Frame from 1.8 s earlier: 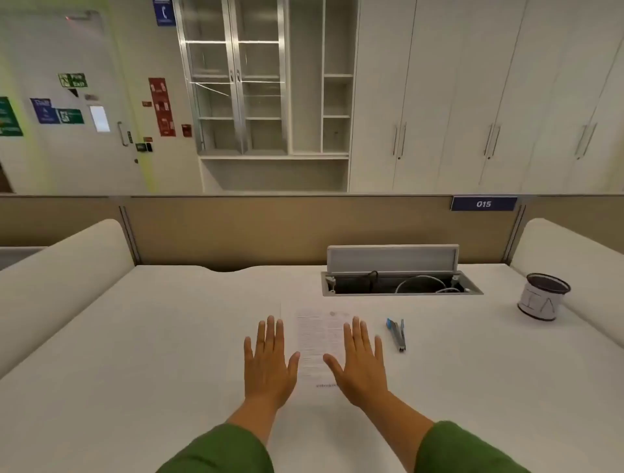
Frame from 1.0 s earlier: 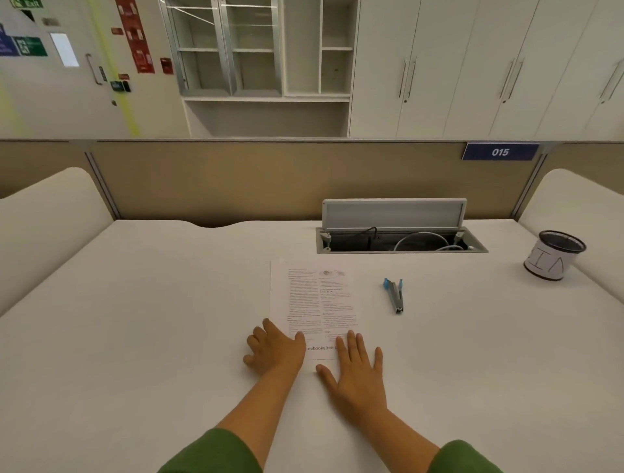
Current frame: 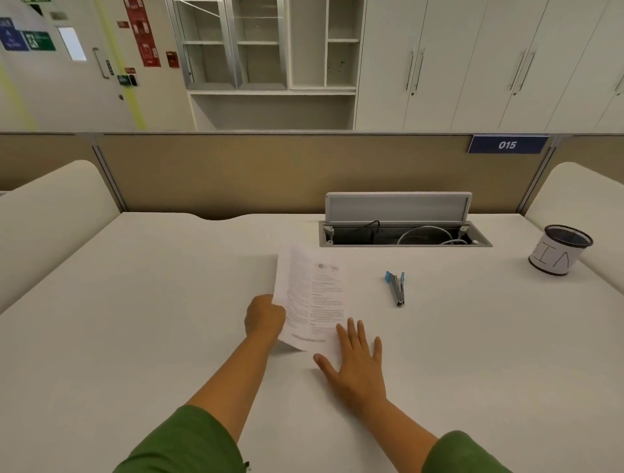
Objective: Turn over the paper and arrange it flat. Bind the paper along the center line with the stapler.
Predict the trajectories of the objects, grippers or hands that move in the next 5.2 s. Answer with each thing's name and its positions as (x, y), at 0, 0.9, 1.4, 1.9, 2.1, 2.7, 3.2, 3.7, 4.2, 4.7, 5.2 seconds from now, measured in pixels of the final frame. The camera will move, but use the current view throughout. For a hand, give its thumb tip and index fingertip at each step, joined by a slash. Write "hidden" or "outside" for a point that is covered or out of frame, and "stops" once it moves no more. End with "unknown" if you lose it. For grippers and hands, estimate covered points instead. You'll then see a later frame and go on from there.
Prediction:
printed white paper sheets: (312, 297) (280, 349) (273, 349) (276, 336) (279, 335) (284, 335) (283, 337) (271, 345) (280, 368) (280, 362) (274, 362)
blue and silver stapler: (396, 289) (396, 289) (396, 289) (396, 289) (396, 289) (399, 287) (418, 307) (395, 387) (356, 419) (363, 436) (357, 439)
left hand: (276, 310)/(287, 310) (218, 396)/(239, 369) (333, 372)/(319, 329) (333, 363)/(318, 326) (332, 362)/(318, 325) (332, 362)/(318, 326) (333, 362)/(319, 327) (329, 380)/(320, 339) (292, 408)/(317, 378) (298, 414)/(301, 374) (298, 414)/(300, 373)
right hand: (318, 352)/(341, 319) (365, 357)/(374, 333) (357, 368)/(364, 343) (392, 336)/(413, 320) (387, 321)/(411, 306) (403, 296)/(410, 297) (439, 312)/(433, 312) (390, 369)/(384, 365) (348, 427)/(354, 416) (360, 431)/(358, 418) (351, 440)/(352, 429)

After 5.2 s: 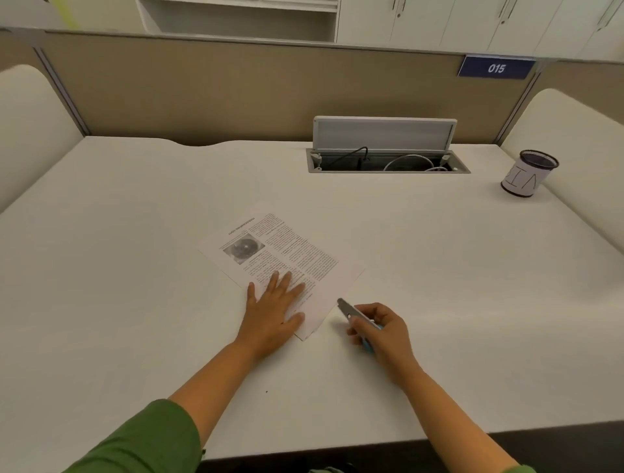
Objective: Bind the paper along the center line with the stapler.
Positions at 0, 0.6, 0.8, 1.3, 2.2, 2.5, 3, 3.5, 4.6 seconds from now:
printed white paper sheets: (281, 263) (283, 262) (283, 261) (283, 259) (243, 264) (251, 303) (297, 341) (306, 342) (309, 340)
blue and silver stapler: (357, 319) (335, 321) (334, 321) (337, 319) (363, 294) (367, 293) (371, 283) (349, 271) (345, 270)
left hand: (302, 309)/(302, 278) (314, 331)/(310, 282) (314, 332)/(312, 281) (314, 333)/(311, 280) (323, 289)/(285, 260) (316, 275)/(292, 266) (332, 297)/(308, 263) (343, 303)/(316, 258) (352, 317)/(322, 257)
right hand: (351, 321)/(352, 313) (332, 327)/(328, 319) (330, 326)/(328, 319) (333, 325)/(331, 318) (353, 298)/(360, 290) (358, 295)/(365, 287) (364, 284)/(370, 276) (345, 276)/(346, 268) (342, 274)/(345, 268)

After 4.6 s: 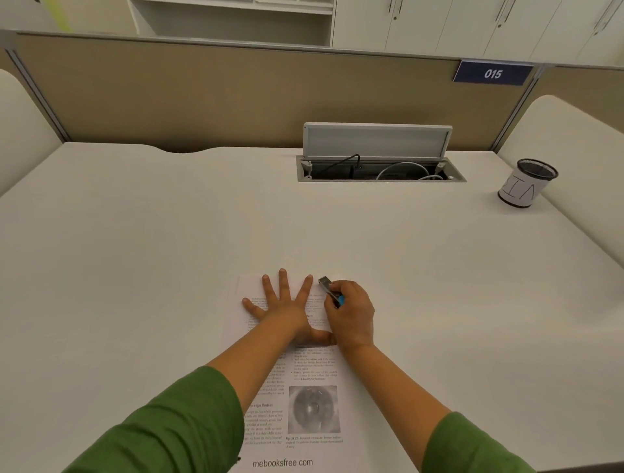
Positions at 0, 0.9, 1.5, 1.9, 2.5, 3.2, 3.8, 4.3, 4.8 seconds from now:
blue and silver stapler: (331, 291) (326, 288) (331, 288) (355, 280) (330, 289) (329, 289) (337, 290) (344, 282) (332, 291)
right hand: (329, 294)/(331, 288) (323, 291)/(324, 286) (327, 292)/(328, 287) (347, 279)/(350, 277) (327, 290)/(327, 287) (327, 291)/(328, 286) (333, 292)/(334, 288) (337, 282)/(341, 278) (329, 292)/(329, 288)

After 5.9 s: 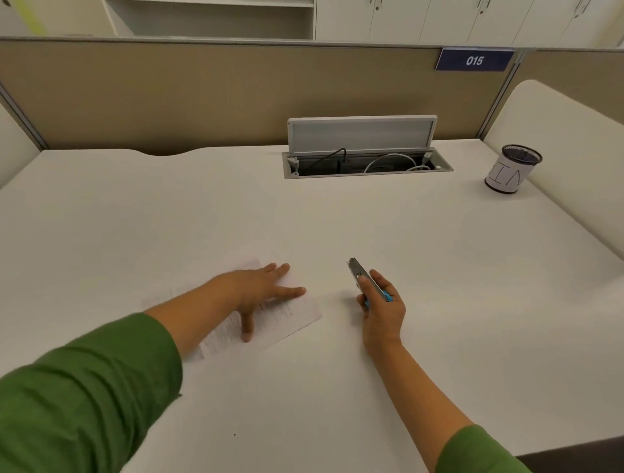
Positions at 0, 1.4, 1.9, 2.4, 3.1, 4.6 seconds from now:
printed white paper sheets: (229, 307) (219, 302) (221, 301) (220, 302) (220, 301) (207, 332)
blue and silver stapler: (370, 281) (317, 332) (322, 335) (316, 330) (323, 310) (367, 295)
left hand: (243, 339)/(301, 285) (290, 368)/(291, 297) (296, 359)/(292, 297) (296, 358)/(293, 296) (296, 358)/(293, 296) (309, 312)/(264, 275)
right hand: (360, 278)/(370, 271) (311, 338)/(310, 327) (316, 342)/(314, 330) (310, 337)/(308, 326) (313, 314)/(318, 306) (356, 297)/(366, 288)

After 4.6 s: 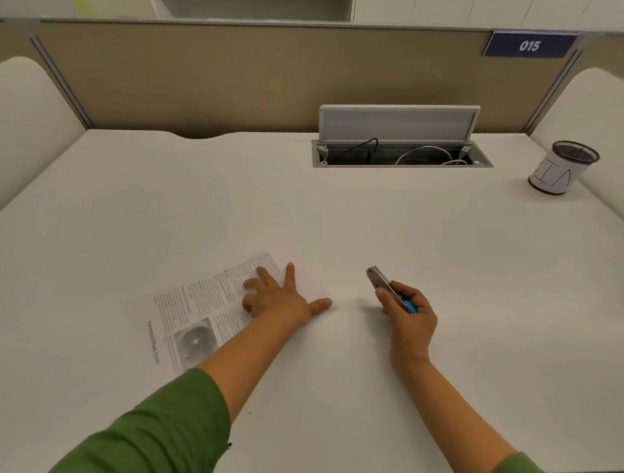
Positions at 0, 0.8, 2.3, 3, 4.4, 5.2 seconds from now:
printed white paper sheets: (229, 312) (288, 351) (285, 346) stops
blue and silver stapler: (391, 290) (353, 274) (336, 273) stops
left hand: (329, 302)/(287, 262) (341, 303)/(299, 260) (342, 307)/(309, 256) stops
right hand: (379, 291)/(391, 283) (346, 276)/(350, 268) (333, 276)/(335, 268) stops

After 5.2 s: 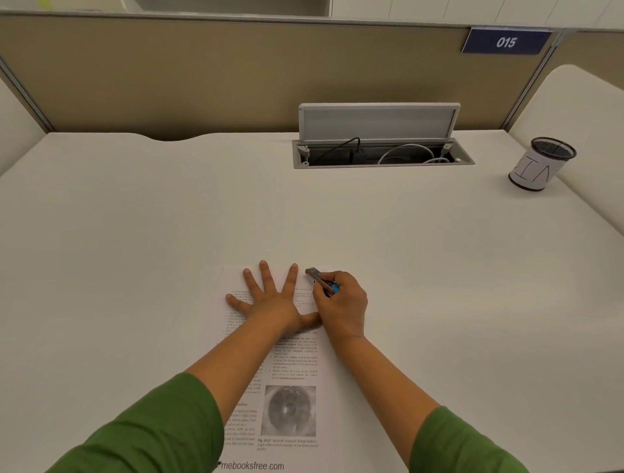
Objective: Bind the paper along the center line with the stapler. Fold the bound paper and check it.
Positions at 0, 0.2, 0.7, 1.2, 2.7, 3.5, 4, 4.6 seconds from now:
printed white paper sheets: (269, 363) (269, 362) (269, 362) (270, 362) (190, 342) (242, 352) (245, 354) (258, 344)
blue and silver stapler: (323, 281) (323, 278) (347, 269) (360, 282) (365, 285) (358, 287) (358, 281) (376, 297)
left hand: (328, 317)/(291, 264) (328, 318)/(291, 264) (327, 319)/(289, 264) (328, 318)/(287, 263) (270, 326)/(280, 277) (281, 306)/(287, 306) (288, 303)/(294, 304) (290, 293)/(304, 294)
right hand: (318, 283)/(321, 278) (319, 279)/(321, 275) (339, 265)/(346, 264) (353, 280)/(358, 275) (355, 282)/(362, 279) (341, 299)/(355, 275) (341, 293)/(354, 271) (368, 297)/(375, 293)

